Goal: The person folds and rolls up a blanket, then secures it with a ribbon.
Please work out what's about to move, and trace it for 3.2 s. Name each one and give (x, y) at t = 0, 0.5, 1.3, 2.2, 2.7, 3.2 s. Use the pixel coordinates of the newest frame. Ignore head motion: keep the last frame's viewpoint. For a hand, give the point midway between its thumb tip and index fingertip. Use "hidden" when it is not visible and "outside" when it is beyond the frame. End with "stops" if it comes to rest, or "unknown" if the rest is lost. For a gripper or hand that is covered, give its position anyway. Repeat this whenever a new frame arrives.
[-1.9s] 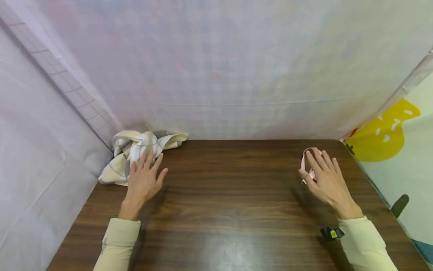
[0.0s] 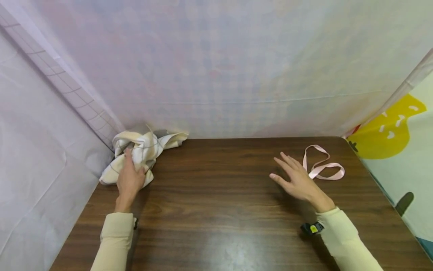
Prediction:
cream and grey plaid blanket: (139, 151) (140, 155) (155, 163) (182, 171) (193, 182) (215, 190)
left hand: (143, 157) (153, 158) (182, 157) (220, 156) (223, 154) (221, 167)
right hand: (277, 166) (268, 168) (246, 175) (224, 179) (238, 167) (250, 158)

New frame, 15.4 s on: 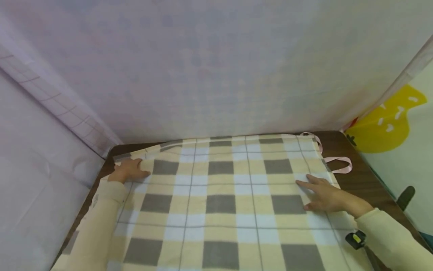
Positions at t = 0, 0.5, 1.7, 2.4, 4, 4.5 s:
left hand: (153, 165) (154, 160) (151, 155) (131, 200) (122, 242) (118, 237)
right hand: (304, 194) (303, 193) (305, 194) (308, 239) unknown

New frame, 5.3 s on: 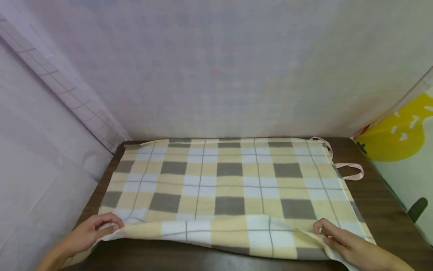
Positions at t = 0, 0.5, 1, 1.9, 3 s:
cream and grey plaid blanket: (229, 202) (228, 200) (228, 202) (229, 201) (229, 188)
right hand: (322, 236) (322, 234) (328, 224) (351, 210) (361, 182)

